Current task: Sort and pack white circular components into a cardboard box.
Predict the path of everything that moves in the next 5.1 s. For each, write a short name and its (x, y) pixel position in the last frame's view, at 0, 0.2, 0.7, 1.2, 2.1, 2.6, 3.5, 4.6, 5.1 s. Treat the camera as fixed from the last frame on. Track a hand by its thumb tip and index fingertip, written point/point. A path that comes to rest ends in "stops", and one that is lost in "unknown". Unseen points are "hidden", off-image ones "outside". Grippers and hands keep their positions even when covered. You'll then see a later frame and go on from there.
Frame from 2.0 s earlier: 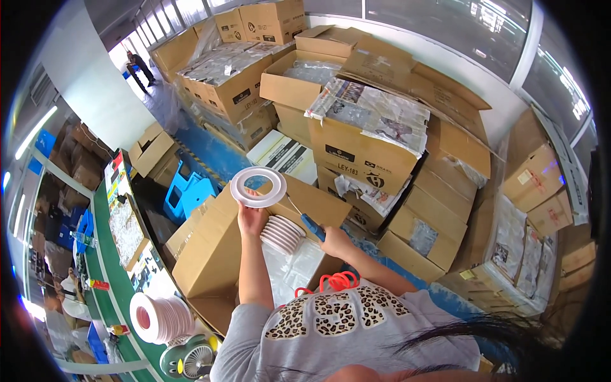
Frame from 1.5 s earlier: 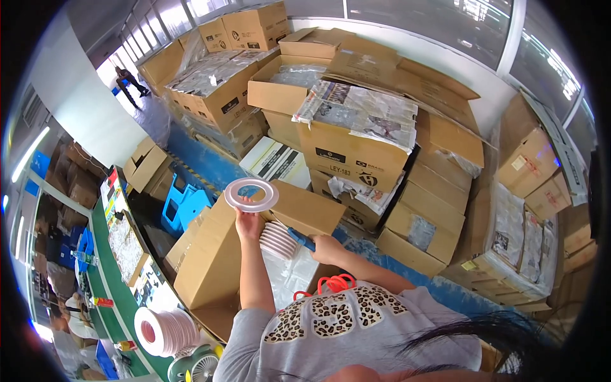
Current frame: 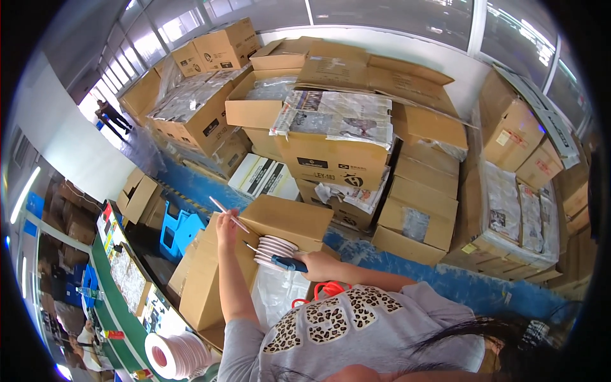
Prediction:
blue air blow gun: (287, 264) (289, 261) (297, 252) (295, 254) (282, 248) (287, 236) (324, 219) (324, 229) (354, 240)
white plastic ring: (229, 214) (221, 213) (235, 206) (235, 202) (243, 208) (253, 217) (152, 359) (159, 363) (159, 363)
red coiled air hose: (329, 289) (327, 290) (334, 288) (335, 289) (333, 289) (332, 286) (335, 284) (337, 286) (354, 287)
left hand: (228, 212)/(229, 210) (238, 218)/(229, 213) (254, 230)/(246, 216) (257, 227)/(247, 213) (257, 232)/(255, 219) (267, 242)/(264, 228) (163, 342)/(156, 349) (210, 287)/(204, 285) (278, 267)/(272, 272)
right hand: (304, 270)/(293, 259) (305, 270)/(294, 259) (310, 262)/(306, 252) (309, 263)/(302, 254) (296, 259)/(292, 252) (298, 249)/(296, 241) (323, 237)/(317, 224) (327, 244)/(321, 232) (353, 254)/(349, 242)

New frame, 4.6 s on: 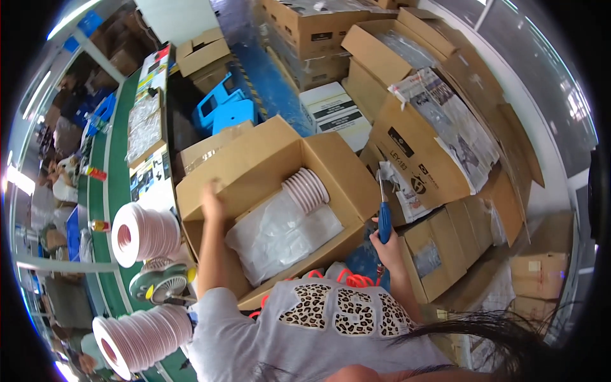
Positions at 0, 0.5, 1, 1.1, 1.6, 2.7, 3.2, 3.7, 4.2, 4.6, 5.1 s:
blue air blow gun: (385, 222) (396, 249) (385, 236) (382, 233) (343, 227) (340, 210) (339, 213) (333, 197) (349, 193) (353, 187) (355, 189)
white plastic ring: (294, 197) (297, 199) (300, 216) (297, 215) (306, 126) (323, 105) (316, 112) (321, 121) (311, 121) (311, 128) (310, 136)
red coiled air hose: (355, 280) (366, 290) (362, 283) (362, 281) (354, 280) (348, 271) (349, 273) (345, 269) (349, 268) stops
left hand: (230, 186)/(225, 181) (300, 205)/(290, 204) (287, 209)/(284, 215) (281, 212)/(279, 218) (283, 149)/(292, 135) (298, 121)/(308, 110) (291, 124)/(303, 114) (295, 135)/(307, 124) (288, 137)/(298, 125) (285, 146)/(296, 132) (282, 154)/(294, 142)
right hand: (376, 237)/(380, 222) (385, 260)/(390, 247) (375, 248)/(380, 235) (372, 246)/(377, 232) (346, 238)/(348, 226) (344, 224)/(347, 214) (342, 228)/(345, 218) (338, 217)/(342, 205) (349, 212)/(352, 204) (353, 205)/(354, 197) (355, 208)/(357, 201)

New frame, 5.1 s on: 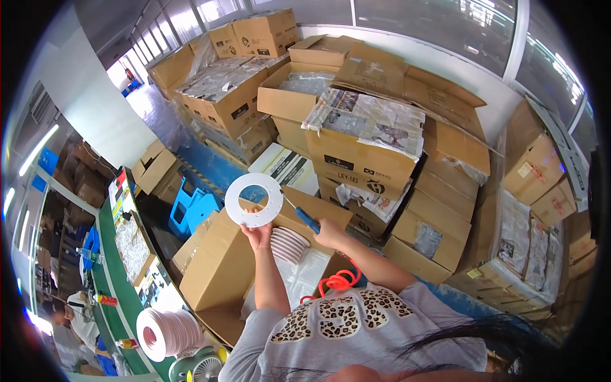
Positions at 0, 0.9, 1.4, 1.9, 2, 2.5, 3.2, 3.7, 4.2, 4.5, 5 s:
blue air blow gun: (307, 220) (297, 250) (291, 248) (318, 226) (315, 228) (317, 227) (337, 240) (364, 264) (342, 268) (321, 258) (313, 246)
white plastic ring: (254, 199) (252, 197) (259, 199) (155, 270) (140, 297) (146, 339) stops
white plastic ring: hidden hidden hidden (277, 256) (277, 256) (277, 256) (277, 256) (281, 253) (279, 263) (267, 217) (265, 190)
red coiled air hose: (338, 281) (340, 289) (336, 287) (342, 281) (341, 282) (342, 281) (348, 292) (360, 306) (363, 302) (362, 292) (358, 288)
left hand: (240, 223)/(246, 209) (240, 224)/(243, 210) (241, 227)/(249, 212) (167, 291)/(163, 277) (155, 306)/(151, 296) (152, 338)/(152, 334) (262, 276)/(266, 275) (285, 258)/(281, 260) (270, 268)/(275, 266) (253, 238)/(258, 227) (253, 214)/(257, 201)
right hand: (315, 233)/(315, 228) (310, 260)/(307, 253) (304, 259)/(300, 250) (321, 242)/(316, 231) (321, 242)/(316, 232) (322, 243)/(314, 234) (338, 254)/(334, 243) (359, 277)/(358, 266) (345, 278)/(344, 265) (332, 267)/(327, 255) (326, 256)/(323, 245)

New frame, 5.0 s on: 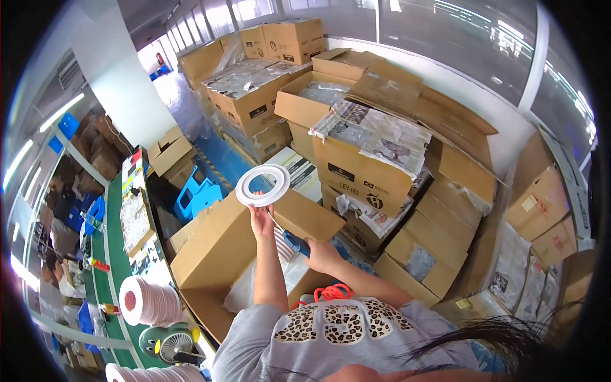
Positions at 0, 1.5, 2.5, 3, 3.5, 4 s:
white plastic ring: (263, 184) (268, 192) (252, 199) (279, 207) (284, 212) (280, 216)
left hand: (248, 205)/(254, 194) (263, 188)/(267, 188) (274, 217)/(264, 204) (285, 232)/(284, 219) (282, 234)/(285, 228) (280, 240)/(282, 231)
right hand: (307, 255)/(306, 244) (314, 254)/(311, 244) (316, 264)/(316, 254) (315, 251)/(314, 243) (316, 258)/(312, 253) (316, 256)/(313, 248)

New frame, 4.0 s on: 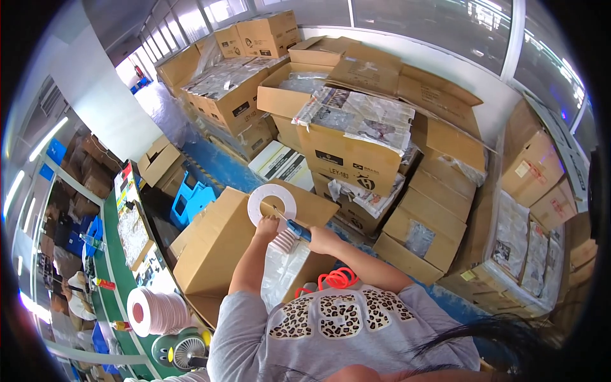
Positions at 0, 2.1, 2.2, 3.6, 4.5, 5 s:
blue air blow gun: (298, 230) (355, 233) (353, 235) (298, 242) (303, 230) (299, 231)
white plastic ring: (272, 207) (137, 312) stops
white plastic ring: hidden (265, 240) (265, 240) (241, 185) (252, 168) (244, 177)
red coiled air hose: (336, 279) (345, 289) (344, 291) (332, 280) stops
left hand: (276, 231)/(277, 223) (269, 255)/(261, 252) (271, 256)/(263, 254) (232, 208)/(235, 195) (238, 194)/(241, 178) (234, 200)/(236, 186)
right hand: (312, 243)/(308, 235) (349, 249)/(350, 235) (349, 251)/(349, 237) (303, 251)/(302, 240) (310, 241)/(309, 231) (307, 242)/(306, 232)

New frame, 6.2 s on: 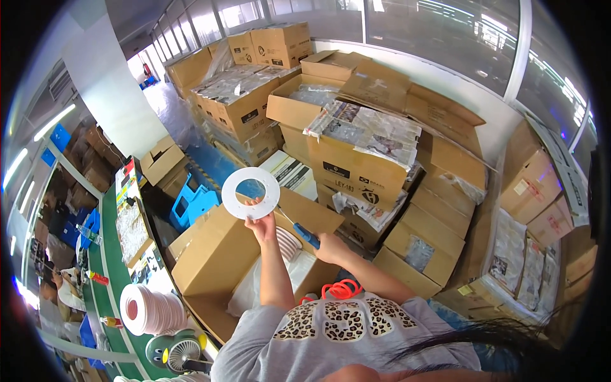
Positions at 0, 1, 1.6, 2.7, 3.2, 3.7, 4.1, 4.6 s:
blue air blow gun: (306, 235) (286, 246) (304, 233) (348, 225) (345, 229) (349, 239) (366, 266) (355, 268)
white plastic ring: (250, 193) (262, 193) (250, 195) (120, 282) (133, 308) stops
white plastic ring: hidden hidden hidden (274, 251) (274, 251) (274, 251) (274, 251) (279, 266)
red coiled air hose: (341, 289) (333, 290) (340, 289) (344, 288) (347, 288) (345, 295) (346, 309) (347, 308)
left hand: (247, 217)/(246, 202) (246, 221)/(252, 204) (239, 224)/(242, 207) (130, 289)/(127, 286) (140, 311)/(147, 307) (214, 278)/(219, 278) (282, 259)/(281, 261) (266, 263)/(272, 265)
right hand: (316, 247)/(316, 241) (300, 256)/(295, 248) (313, 246)/(313, 238) (342, 244)/(338, 233) (340, 246)/(337, 235) (344, 255)/(342, 243) (359, 279)/(360, 268) (350, 279)/(351, 267)

